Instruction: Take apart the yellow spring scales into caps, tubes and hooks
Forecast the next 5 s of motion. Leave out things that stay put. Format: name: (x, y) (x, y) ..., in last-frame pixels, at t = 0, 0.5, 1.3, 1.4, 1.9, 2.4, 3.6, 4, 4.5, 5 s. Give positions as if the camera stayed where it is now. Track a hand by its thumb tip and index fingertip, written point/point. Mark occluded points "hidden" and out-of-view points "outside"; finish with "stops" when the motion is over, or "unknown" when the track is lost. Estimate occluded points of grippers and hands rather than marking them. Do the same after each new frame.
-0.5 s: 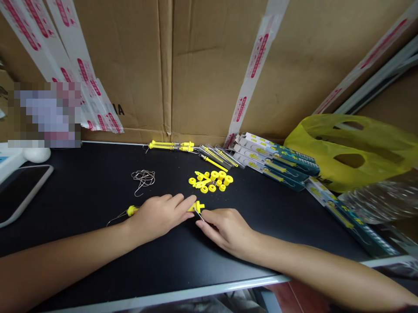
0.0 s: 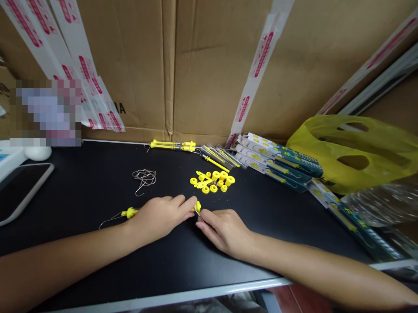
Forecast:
yellow spring scale rod: (159, 210) (159, 209) (156, 210) (157, 211) (158, 209) (156, 205) (156, 203) (154, 203) (152, 205) (150, 205)
metal loop handle: (199, 215) (200, 216) (197, 216) (196, 218) (202, 222) (197, 219) (199, 216) (197, 220) (209, 220) (210, 219)
yellow top cap: (197, 207) (197, 206) (197, 206) (198, 207) (197, 208) (193, 203) (193, 199) (191, 200) (198, 205) (196, 206)
clear scale tube: (165, 210) (166, 208) (164, 209) (165, 209) (166, 209) (163, 205) (162, 202) (161, 202) (165, 204) (163, 206)
yellow bottom cap: (132, 213) (132, 211) (131, 213) (132, 212) (133, 210) (131, 207) (131, 206) stops
left hand: (190, 213)/(192, 202) (190, 212)/(192, 201) (189, 212)/(189, 203) (189, 213)/(190, 203) (191, 212)/(187, 205) (189, 206)/(184, 202) (189, 202)/(186, 196) (187, 204)/(184, 198) (186, 207)/(181, 202) (187, 211)/(193, 202)
right hand: (199, 223)/(204, 229) (199, 225)/(205, 230) (196, 226)/(205, 232) (196, 228)/(206, 234) (206, 211)/(205, 211) (196, 207)/(193, 207) (194, 203)/(198, 212) (192, 206)/(191, 208) (200, 209)/(201, 207) (204, 211)/(196, 201)

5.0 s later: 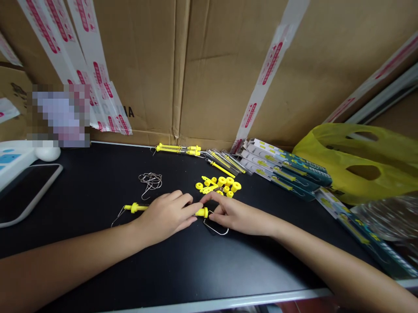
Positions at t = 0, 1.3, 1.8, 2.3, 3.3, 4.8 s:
yellow top cap: (203, 212) (202, 213) (204, 212) (218, 190) hidden hidden
metal wire hook: (118, 217) (119, 216) (119, 216) (119, 215) (119, 215) (125, 213)
left hand: (193, 217)/(200, 208) (193, 215)/(193, 210) (193, 215)/(195, 210) (194, 213)/(197, 207) (188, 213)/(188, 211) (192, 214)/(200, 208)
right hand: (212, 217)/(203, 206) (196, 191)/(195, 196) (206, 217)/(205, 209) (221, 194)/(215, 184) (210, 172)/(211, 170) (213, 213)/(212, 211)

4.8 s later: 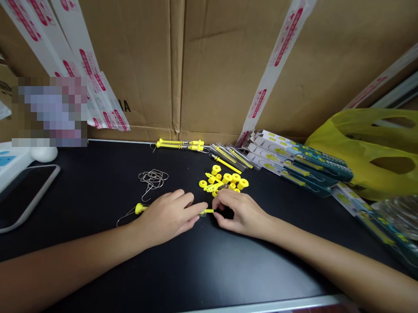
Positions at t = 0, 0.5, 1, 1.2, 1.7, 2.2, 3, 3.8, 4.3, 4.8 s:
yellow spring scale rod: (162, 210) (162, 210) (162, 210) (162, 209) (162, 210) (162, 209) (178, 205) (188, 203) stops
clear scale tube: (175, 211) (175, 211) (175, 211) (175, 210) (175, 211) (175, 210) (202, 204) (221, 194) stops
yellow threaded adjuster: (206, 211) (206, 211) (206, 213) (206, 211) (205, 210) (205, 211) (216, 203) (226, 191) stops
small metal spring: hidden hidden hidden hidden hidden hidden (198, 204) (209, 197) stops
metal wire hook: (124, 217) (125, 216) (125, 216) (125, 217) (124, 216) (125, 216) (138, 212) hidden hidden hidden
left hand: (195, 215)/(204, 208) (196, 216)/(202, 209) (196, 216)/(202, 208) (196, 215)/(201, 209) (196, 215)/(201, 209) (196, 215)/(201, 209) (196, 213)/(197, 200) (196, 206)/(197, 197) (194, 207)/(197, 203) (196, 208)/(199, 200)
right hand: (218, 214)/(216, 212) (209, 213)/(211, 211) (221, 207)/(221, 207) (229, 193)/(230, 194) (226, 190)/(223, 192) (225, 192)/(219, 191) (215, 210)/(218, 205) (228, 191)/(233, 189) (232, 189)/(236, 186) (232, 190)/(236, 186)

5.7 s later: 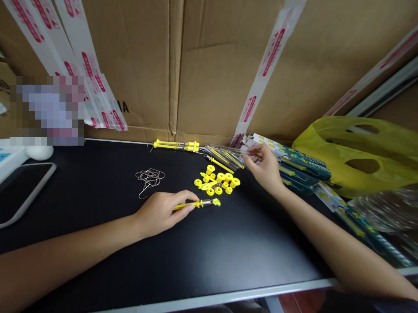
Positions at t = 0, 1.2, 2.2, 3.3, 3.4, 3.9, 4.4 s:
yellow spring scale rod: (184, 206) (183, 205) (174, 213) stops
yellow threaded adjuster: (216, 203) (211, 204) (210, 213) (209, 213) (209, 213) (205, 211) (205, 209)
small metal spring: (206, 203) (202, 203) (195, 212) (194, 215) (194, 214) stops
left hand: (191, 207)/(197, 203) (188, 208)/(193, 204) (194, 213)/(191, 214) (195, 216)/(193, 215) (195, 216)/(193, 214) (196, 213)/(192, 213) (194, 214)/(195, 213)
right hand: (243, 156)/(250, 153) (207, 211)/(209, 208) (205, 221)/(205, 215) (205, 218)/(204, 218) (205, 218)/(204, 218) (206, 216)/(204, 218) (206, 214)/(201, 214)

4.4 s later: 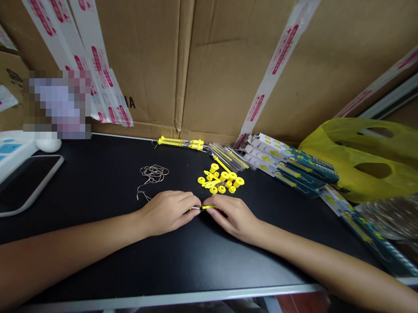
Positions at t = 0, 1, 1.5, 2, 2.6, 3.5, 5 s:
yellow spring scale rod: (178, 208) (177, 210) (177, 211) (175, 210) (181, 208) (186, 210) (185, 209)
yellow threaded adjuster: (208, 207) (206, 214) (211, 216) (218, 211) (214, 181) hidden hidden
small metal spring: (197, 208) hidden hidden hidden (203, 209) (206, 210) hidden
metal wire hook: (142, 195) (141, 206) (139, 208) (133, 209) (144, 196) (146, 203) (210, 201)
left hand: (197, 210)/(198, 210) (198, 213)/(197, 216) (197, 213)/(198, 214) (195, 210)/(196, 212) (200, 212)/(201, 208) (195, 213)/(200, 209) (189, 212)/(192, 213)
right hand: (209, 211)/(204, 212) (207, 212)/(208, 225) (210, 211)/(211, 227) (210, 205)/(214, 222) (221, 185)/(214, 182) (199, 218)/(203, 210) (202, 212)/(203, 212)

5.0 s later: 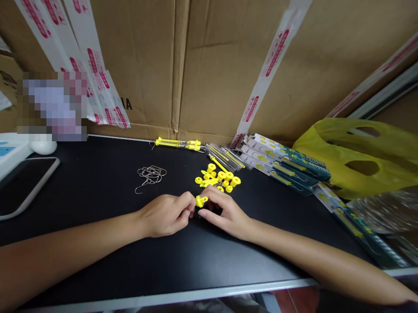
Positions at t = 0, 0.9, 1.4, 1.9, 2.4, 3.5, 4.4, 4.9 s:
yellow spring scale rod: (183, 209) (192, 201) (195, 220) (195, 219) (193, 219) (193, 215) (195, 217) (193, 214)
metal wire hook: (208, 200) (211, 199) (210, 213) (208, 223) (204, 219) (201, 212) (206, 210) (203, 208)
left hand: (187, 211)/(190, 213) (191, 203)/(195, 203) (194, 220)/(196, 220) (194, 220)/(199, 206) (198, 222)/(205, 198) (197, 217)/(201, 206) (198, 218)/(205, 203) (196, 215)/(205, 199)
right hand: (199, 211)/(201, 211) (212, 202)/(217, 199) (211, 200)/(214, 199) (205, 216)/(207, 207) (204, 222)/(206, 205) (202, 222)/(205, 232) (199, 226)/(207, 235) (199, 221)/(201, 242)

